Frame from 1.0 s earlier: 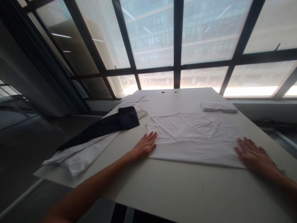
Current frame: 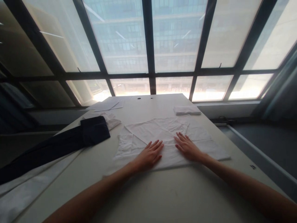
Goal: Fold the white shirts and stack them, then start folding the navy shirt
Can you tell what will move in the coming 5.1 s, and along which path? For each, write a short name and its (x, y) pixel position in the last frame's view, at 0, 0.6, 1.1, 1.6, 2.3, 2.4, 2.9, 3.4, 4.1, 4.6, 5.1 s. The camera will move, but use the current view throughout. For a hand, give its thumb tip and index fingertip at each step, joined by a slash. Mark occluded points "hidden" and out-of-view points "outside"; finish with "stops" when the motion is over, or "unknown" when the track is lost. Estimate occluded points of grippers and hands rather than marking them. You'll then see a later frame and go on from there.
white shirt: (168, 142) (165, 144) (165, 145) (165, 148) (165, 146) (166, 148) (168, 150) (166, 150) (168, 150) (166, 150) (164, 151)
left hand: (161, 155)/(163, 145) (160, 162)/(165, 149) (142, 123)/(140, 121) (140, 124)/(138, 125) (136, 123)/(135, 124) (135, 124)/(135, 124) (133, 138)/(137, 137) (132, 143)/(137, 142) (121, 139)/(126, 133) (117, 140)/(125, 137) (119, 139)/(125, 136)
right hand: (176, 145)/(174, 137) (189, 145)/(186, 135) (189, 119)/(187, 116) (186, 119)/(184, 118) (194, 116)/(194, 117) (196, 116)/(195, 117) (203, 130)/(200, 130) (207, 139)/(201, 138) (207, 142)/(203, 141) (208, 141)/(204, 140) (211, 141)/(206, 140)

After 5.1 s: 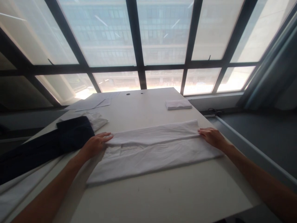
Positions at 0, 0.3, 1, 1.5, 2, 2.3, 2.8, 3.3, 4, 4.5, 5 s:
left hand: (106, 142)/(113, 137) (116, 139)/(122, 132) (164, 140)/(167, 134) (169, 132)/(172, 127) (179, 131)/(180, 125) (180, 132)/(180, 125) (180, 139)/(181, 137) (177, 120)/(177, 122) (177, 118)/(177, 121) (177, 118)/(177, 121) (179, 121)/(179, 124)
right hand: (202, 135)/(198, 134) (204, 126)/(199, 124) (192, 120)/(192, 117) (192, 120)/(193, 116) (178, 125)/(177, 120) (189, 123)/(190, 119) (198, 119)/(195, 118) (199, 117)/(194, 118) (188, 129)/(183, 129) (185, 132)/(178, 131) (183, 132)/(179, 128)

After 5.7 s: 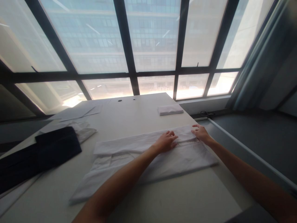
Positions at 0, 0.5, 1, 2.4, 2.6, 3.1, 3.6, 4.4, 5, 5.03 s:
white shirt: (150, 157) (150, 157) (147, 156) (155, 154) (156, 154) (156, 155) (154, 156) (153, 146) stops
left hand: (177, 144)/(179, 138) (176, 139)/(177, 141) (175, 137)/(177, 131) (98, 138)/(101, 136) (100, 142)/(100, 142) (112, 140)/(113, 134) (118, 149)/(120, 142) (111, 141)/(112, 135) (148, 141)/(148, 134) (148, 141)/(147, 134)
right hand: (192, 130)/(192, 127) (192, 130)/(192, 126) (177, 130)/(177, 126) (155, 142)/(153, 136) (154, 144)/(153, 138) stops

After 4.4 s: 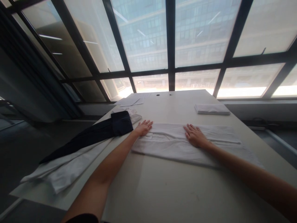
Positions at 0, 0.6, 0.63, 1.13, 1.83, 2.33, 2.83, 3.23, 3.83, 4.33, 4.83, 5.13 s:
white shirt: (187, 141) (186, 141) (186, 141) (187, 142) (181, 142) (162, 144) (163, 142) (164, 140) (166, 134) (168, 128) stops
left hand: (152, 126)/(152, 122) (184, 135)/(183, 128) (184, 135)/(183, 128) (166, 129)/(166, 124) (155, 131)/(155, 125) (142, 144)/(141, 137) (144, 162)/(145, 153) (154, 141)/(159, 136) (159, 137)/(161, 131) (166, 135)/(168, 130) (167, 165)/(170, 148) (168, 173)/(173, 150)

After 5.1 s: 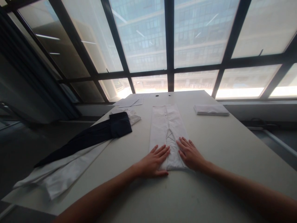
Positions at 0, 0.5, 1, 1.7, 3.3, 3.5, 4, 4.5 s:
white shirt: (168, 130) (168, 130) (168, 131) (171, 134) (193, 135) (193, 135) (191, 133) (190, 133)
left hand: (169, 176)/(173, 151) (166, 175)/(173, 160) (169, 172)/(174, 161) (173, 159)/(177, 151) (156, 118)/(155, 118) (157, 116)/(154, 116) (156, 115)/(153, 115) (155, 114)/(153, 114)
right hand: (180, 151)/(176, 141) (181, 152)/(176, 144) (181, 152)/(175, 145) (193, 160)/(180, 151) (236, 160)/(240, 165) (236, 161)/(238, 166) (234, 155)/(236, 160) (230, 147)/(227, 149)

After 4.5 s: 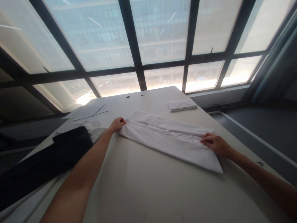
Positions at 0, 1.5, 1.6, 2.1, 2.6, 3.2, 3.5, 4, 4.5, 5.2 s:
white shirt: (167, 135) (164, 134) (164, 134) (166, 135) (166, 140) (158, 141) (151, 140) (150, 140) (150, 142) (150, 143)
left hand: (127, 122)/(124, 122) (184, 147)/(185, 136) (179, 145)/(179, 134) (135, 126)/(133, 122) (139, 126)/(135, 121) (144, 133)/(145, 127) (141, 140)/(144, 132) (134, 198)/(143, 174) (131, 197)/(146, 190) (136, 198)/(148, 189)
right hand: (202, 142)/(201, 143) (189, 158)/(183, 146) (189, 158)/(183, 146) (189, 158)/(184, 147) (179, 186)/(172, 170) (178, 151)/(171, 143) (166, 154)/(161, 145) (181, 158)/(170, 153) (185, 168)/(174, 166) (185, 172)/(176, 174)

